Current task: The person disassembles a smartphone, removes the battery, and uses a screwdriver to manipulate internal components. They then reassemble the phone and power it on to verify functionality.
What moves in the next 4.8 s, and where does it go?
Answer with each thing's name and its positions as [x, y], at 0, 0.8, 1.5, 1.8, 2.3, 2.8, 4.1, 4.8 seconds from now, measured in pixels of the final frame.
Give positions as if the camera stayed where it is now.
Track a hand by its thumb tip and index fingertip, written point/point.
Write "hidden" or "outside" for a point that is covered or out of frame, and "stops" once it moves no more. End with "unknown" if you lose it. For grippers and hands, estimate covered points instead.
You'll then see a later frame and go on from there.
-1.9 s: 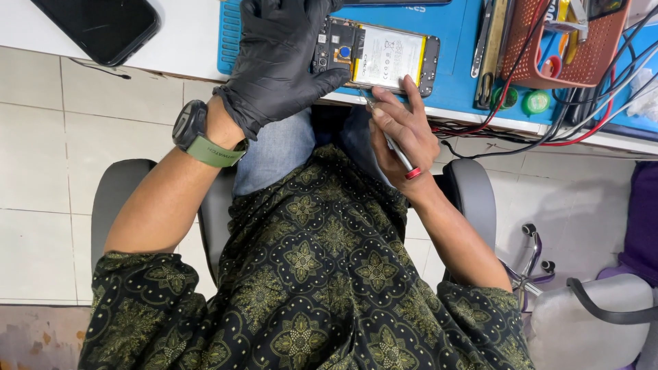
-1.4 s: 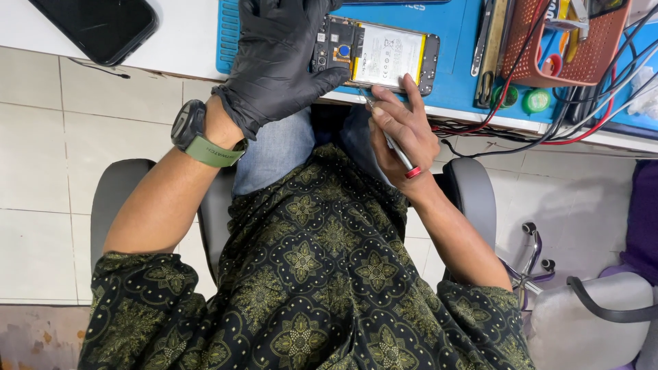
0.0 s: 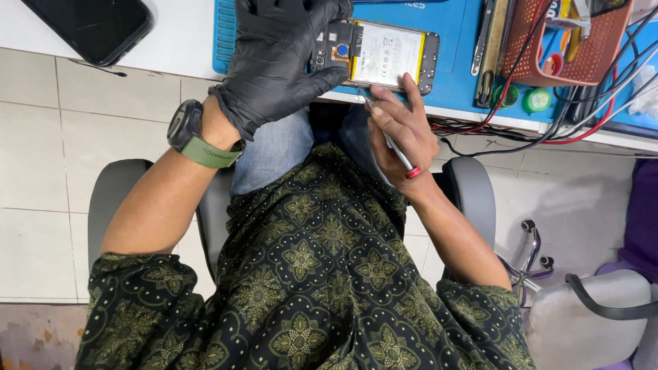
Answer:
Oppo smartphone with exposed battery: [374, 58] [375, 58] [374, 55] [374, 57] [389, 47] outside [389, 62] [388, 59]
silver screwdriver with red cap: [392, 144] [391, 145] [438, 72] [442, 62] [447, 72] [507, 41] [487, 102] [479, 102]
left hand: [348, 71]/[344, 5] [349, 70]/outside [328, 96]/outside [333, 97]/outside [358, 72]/outside unknown
right hand: [376, 120]/[373, 115] [376, 119]/[373, 118] [397, 97]/[414, 70] [396, 99]/[426, 68] [397, 104]/[440, 53] [474, 26]/[483, 21] [421, 103]/[433, 91] [410, 98]/[423, 89]

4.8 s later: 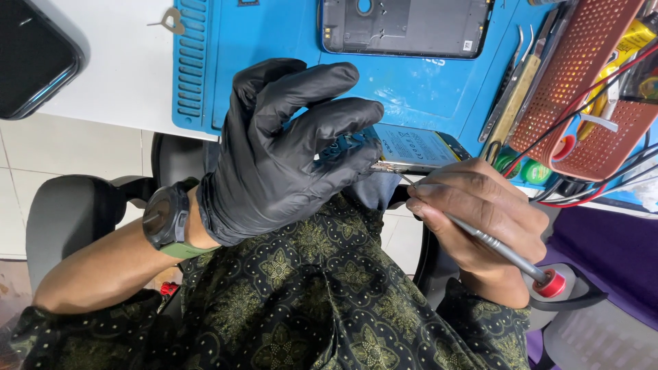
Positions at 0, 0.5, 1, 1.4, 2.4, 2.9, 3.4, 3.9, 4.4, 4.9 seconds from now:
Oppo smartphone with exposed battery: [394, 148] [394, 147] [394, 147] [401, 142] [395, 153] [395, 153] [395, 154] [396, 155] [407, 121] [259, 148]
silver screwdriver with red cap: [483, 237] [483, 234] [483, 232] [500, 204] [495, 210] [496, 211] [496, 212] [532, 237] [473, 174] [370, 238]
left hand: [375, 146]/[371, 107] [376, 144]/[373, 103] [379, 143]/[375, 99] [385, 126]/[369, 90] [391, 122]/[375, 66] [391, 123]/[372, 69] [389, 123]/[373, 72] [389, 125]/[374, 76] [386, 171]/[349, 37] [297, 208]/[314, 146]
right hand: [411, 204]/[427, 197] [412, 200]/[429, 194] [415, 199]/[426, 196] [428, 173]/[437, 174] [420, 179]/[432, 174] [422, 179]/[430, 176] [421, 179]/[431, 176] [463, 188]/[460, 176] [438, 148]/[454, 130] [347, 215]/[339, 174]

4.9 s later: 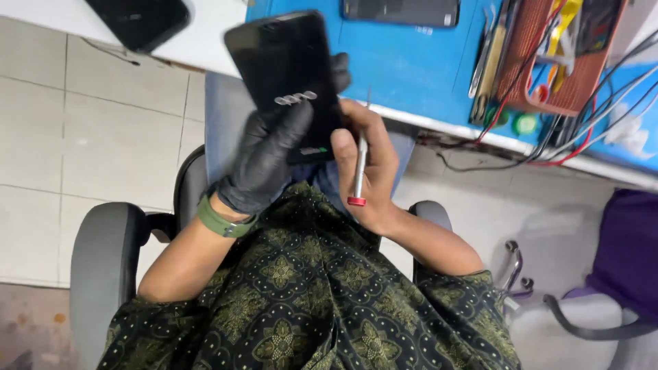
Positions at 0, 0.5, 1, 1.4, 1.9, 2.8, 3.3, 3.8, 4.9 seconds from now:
Oppo smartphone with exposed battery: [288, 87] [218, 87] [245, 130] [194, 130] [227, 125] [193, 128] [264, 156] [351, 82] [370, 48]
silver screwdriver with red cap: [362, 159] [344, 227] [304, 256] [347, 232] [414, 257] [377, 270] [297, 266] [319, 231] hidden
left hand: [312, 125]/[322, 94] [187, 84]/[236, 55] [240, 147]/[289, 115] [189, 128]/[228, 113] [207, 151]/[241, 127] [204, 153]/[205, 140] [252, 167]/[260, 154] [341, 101]/[375, 96] [340, 30]/[395, 46]
right hand: [345, 136]/[338, 115] [343, 241]/[338, 221] [314, 263]/[301, 250] [333, 233]/[346, 222] [410, 238]/[412, 232] [358, 248]/[363, 240] [292, 247]/[272, 234] [300, 245]/[304, 212] unknown

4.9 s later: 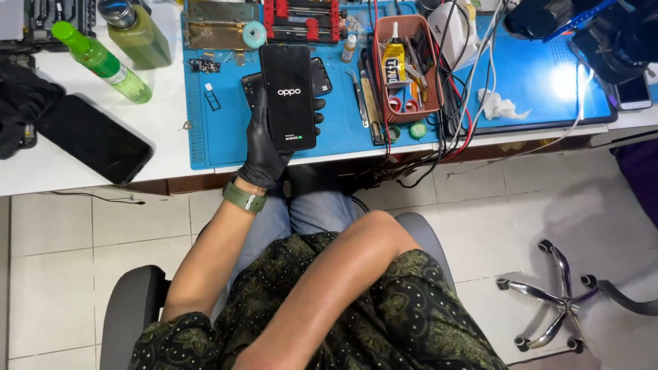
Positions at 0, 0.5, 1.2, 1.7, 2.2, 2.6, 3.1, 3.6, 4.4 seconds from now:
silver screwdriver with red cap: hidden [298, 352] [390, 263] [418, 332] [407, 335] [430, 340] [448, 333] [439, 298] [351, 258]
left hand: [259, 94]/[308, 90] [269, 89]/[312, 83] [265, 93]/[305, 83] [264, 95]/[301, 83] [266, 91]/[305, 81] [265, 85]/[307, 80] [261, 89]/[299, 75] [263, 96]/[305, 83] [266, 96]/[307, 85]

